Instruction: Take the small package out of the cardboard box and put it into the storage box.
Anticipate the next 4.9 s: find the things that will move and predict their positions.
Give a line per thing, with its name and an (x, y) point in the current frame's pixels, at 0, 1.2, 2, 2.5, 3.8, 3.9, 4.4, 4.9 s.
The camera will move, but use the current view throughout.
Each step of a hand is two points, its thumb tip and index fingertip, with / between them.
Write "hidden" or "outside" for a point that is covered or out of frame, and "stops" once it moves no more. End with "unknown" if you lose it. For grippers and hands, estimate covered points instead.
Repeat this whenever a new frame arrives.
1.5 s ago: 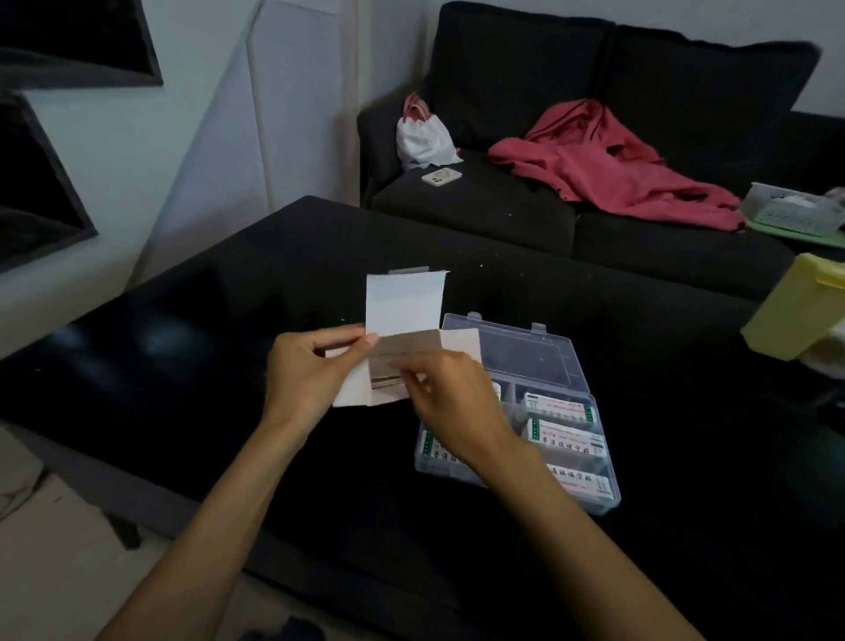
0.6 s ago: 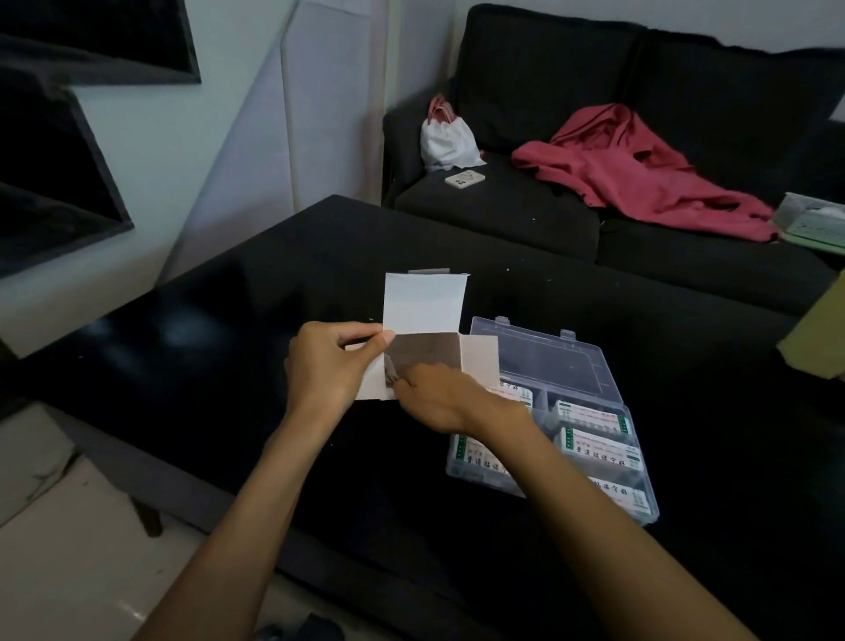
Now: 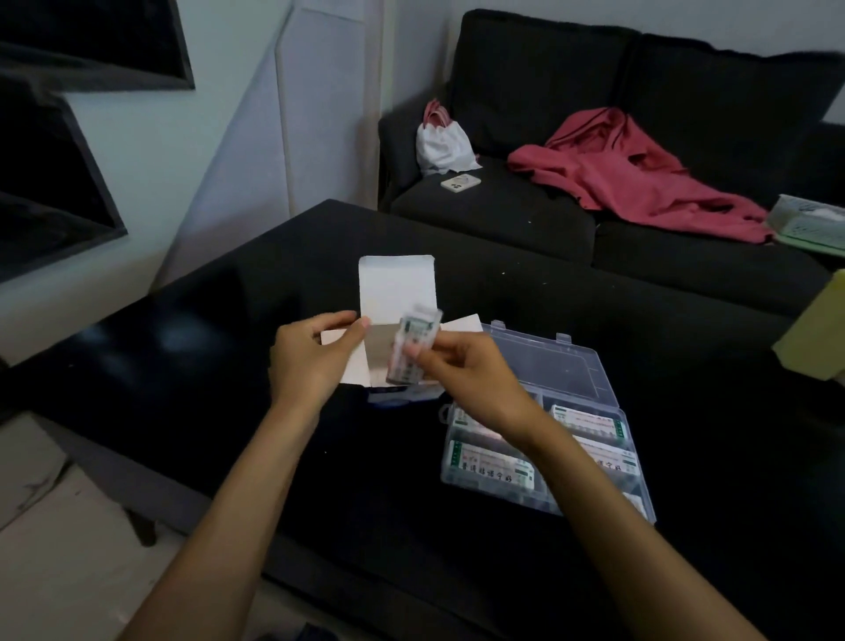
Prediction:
blue and white cardboard box: (391, 346) (408, 357) stops
bunch of wrapped bandages: (413, 345) (520, 392) (521, 374) (588, 351) (593, 418) stops
left hand: (367, 316)/(357, 309) (495, 365)/(496, 366) (487, 361)/(499, 359) (552, 334)/(555, 308) (549, 404)/(568, 391) (549, 394)/(565, 377) (557, 409)/(574, 397) (556, 409)/(575, 391)
right hand: (411, 348)/(394, 346) (523, 387)/(516, 385) (521, 375)/(526, 349) (602, 360)/(589, 336) (604, 412)/(596, 398) (604, 412)/(594, 400) (605, 414)/(603, 407) (587, 409)/(584, 401)

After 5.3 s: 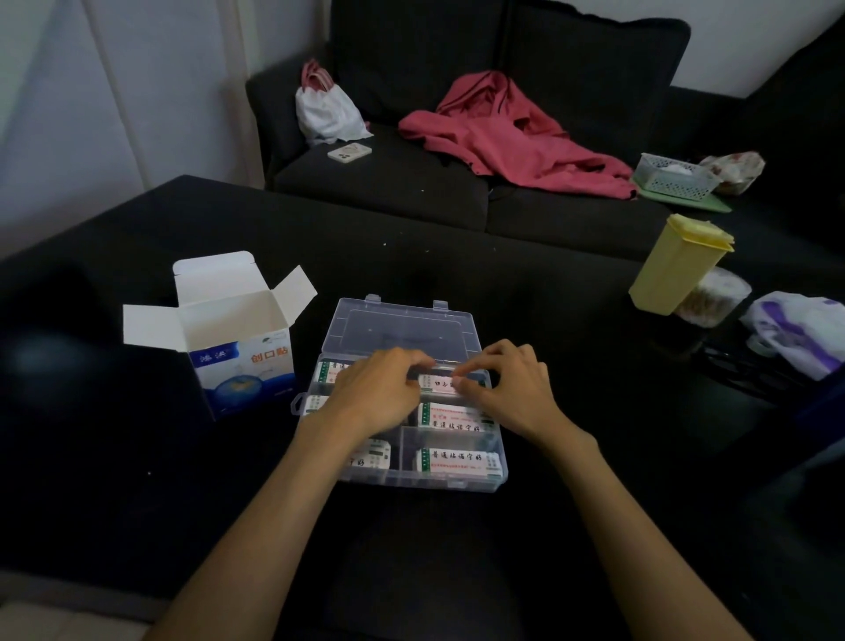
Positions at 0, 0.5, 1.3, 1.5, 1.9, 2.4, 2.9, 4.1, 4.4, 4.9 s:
blue and white cardboard box: (239, 350) (239, 350) (239, 350) (230, 342) (233, 295) (263, 296) (278, 296) (284, 301) (282, 296) (241, 282)
left hand: (420, 374)/(441, 353) (412, 364)/(426, 364) (205, 283)/(188, 246) (176, 340)/(140, 331) (178, 293)/(175, 289) (195, 307)/(225, 295) (229, 305)/(222, 302) (241, 300)/(244, 346) (221, 305)/(240, 301) (177, 281)/(230, 316)
right hand: (451, 374)/(451, 368) (494, 355)/(490, 351) (386, 301)/(385, 282) (264, 350)/(253, 299) (281, 341)/(277, 328) (298, 344)/(297, 325) (295, 326)/(274, 305) (284, 352)/(282, 351) (278, 341)/(285, 334) (285, 324)/(267, 300)

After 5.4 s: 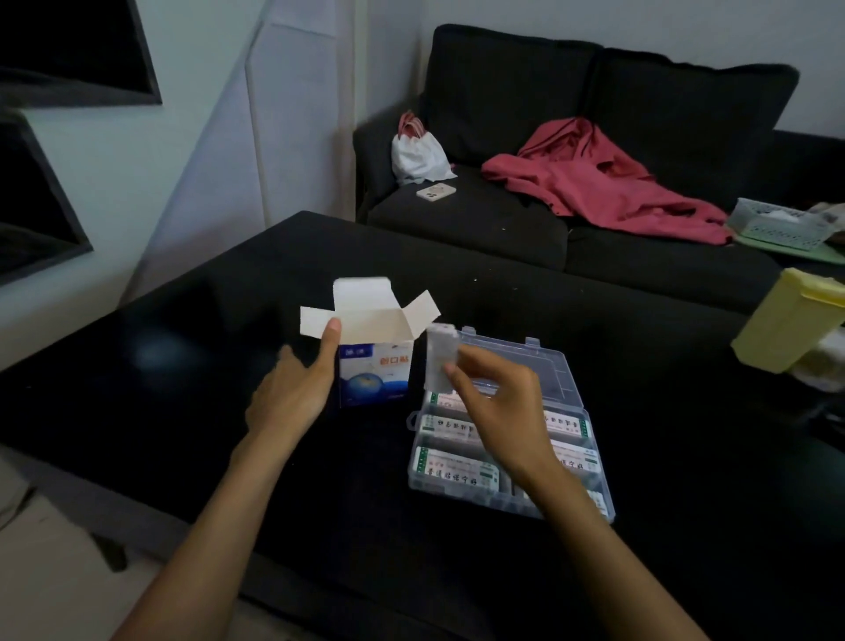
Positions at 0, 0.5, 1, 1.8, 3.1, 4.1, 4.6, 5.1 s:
bunch of wrapped bandages: (441, 358) (478, 396) (511, 410) (498, 409) (521, 424) (517, 421) (495, 399) (539, 437)
single wrapped bandage: hidden hidden (551, 415) (569, 484) (567, 496) (567, 496) hidden hidden
single wrapped bandage: hidden hidden hidden hidden (552, 400) (570, 430) (561, 481) (562, 492)
left hand: (337, 318)/(292, 345) (498, 388)/(494, 390) (517, 410)/(531, 409) (493, 395)/(496, 395) (511, 412)/(519, 396) (503, 402)/(519, 396) (477, 382)/(480, 373) (522, 409)/(528, 409)
right hand: (445, 365)/(442, 336) (480, 400)/(475, 389) (544, 417)/(529, 407) (577, 476)/(564, 470) (572, 411)/(567, 398) (570, 436)/(566, 414) (566, 474)/(550, 467) (576, 487)/(564, 450)

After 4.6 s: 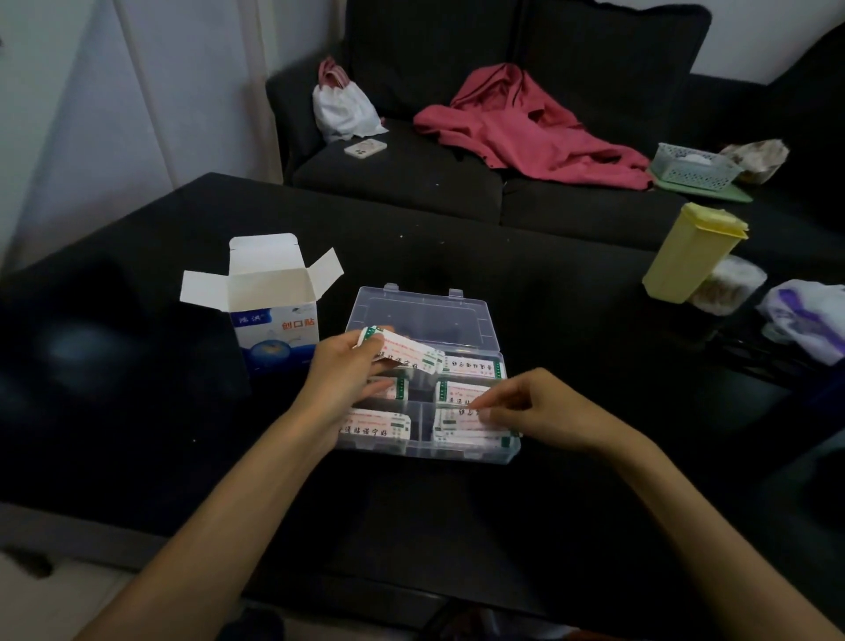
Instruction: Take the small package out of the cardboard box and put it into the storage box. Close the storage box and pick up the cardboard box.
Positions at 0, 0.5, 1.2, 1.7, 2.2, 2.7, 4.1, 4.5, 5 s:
bunch of wrapped bandages: (403, 350) (447, 382) (472, 393) (476, 404) (480, 429) stops
left hand: (382, 334)/(388, 326) (428, 357)/(436, 356) (466, 369)/(453, 379) (461, 385)/(449, 380) (455, 414)/(446, 394) (456, 410)/(452, 405) (432, 410)/(454, 398) (445, 411)/(458, 403) (407, 327)/(401, 318)
right hand: (475, 415)/(460, 410) (482, 425)/(474, 392) (488, 397)/(484, 375) (492, 401)/(483, 392) (505, 407)/(508, 408) (505, 425)/(517, 444) (501, 433)/(492, 418) (491, 430)/(487, 420) (498, 400)/(499, 403)

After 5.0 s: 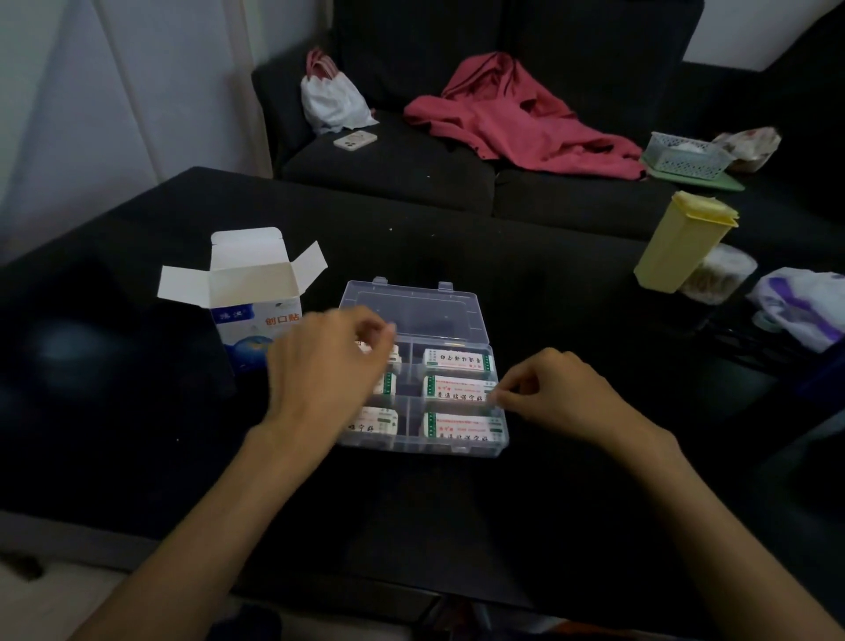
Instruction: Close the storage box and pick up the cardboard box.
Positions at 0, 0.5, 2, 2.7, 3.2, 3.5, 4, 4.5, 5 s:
blue and white cardboard box: (256, 308) (206, 284) (193, 294) stops
clear plastic storage box: (409, 379) (409, 379) (407, 383) (403, 410) (406, 404) (403, 408) (401, 408) (398, 401) (422, 345)
left hand: (392, 321)/(386, 311) (289, 330)/(295, 306) (313, 236)/(344, 277) (358, 468)/(386, 386) (331, 473)/(373, 406) (361, 471)/(379, 399) (354, 453)/(376, 399) (353, 452)/(375, 405) (385, 380)/(408, 340)
right hand: (487, 393)/(487, 396) (492, 335)/(488, 365) (501, 278)/(478, 289) (448, 477)/(445, 404) (470, 466)/(448, 406) (450, 473)/(445, 406) (460, 460)/(447, 407) (461, 457)/(452, 407) (468, 402)/(464, 357)

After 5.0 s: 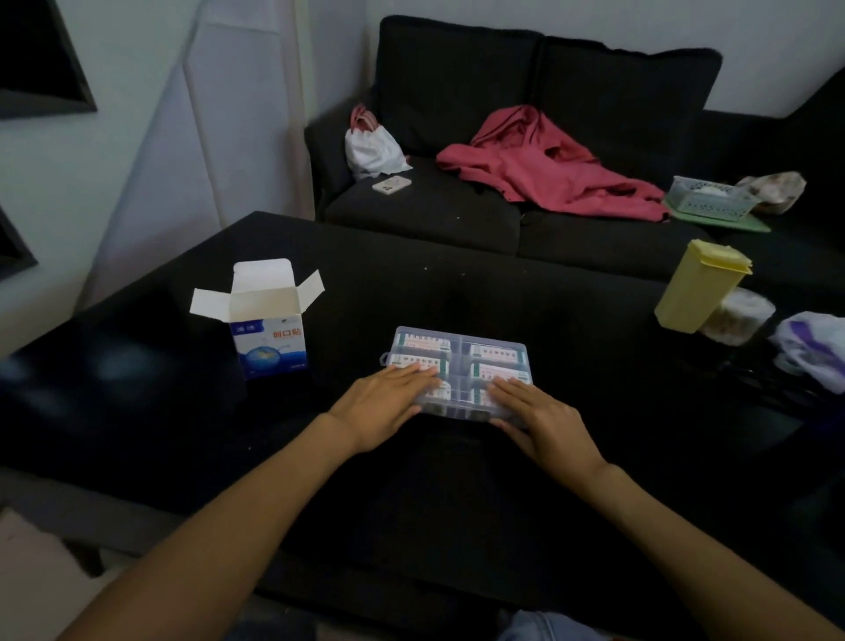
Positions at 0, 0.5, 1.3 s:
blue and white cardboard box: (267, 325) (267, 325) (112, 389)
clear plastic storage box: (458, 374) (460, 355) (424, 375)
left hand: (423, 404)/(444, 369) (400, 353)/(401, 330) (19, 394)/(47, 401)
right hand: (496, 426)/(492, 386) (474, 356)/(486, 366) (155, 355)/(159, 357)

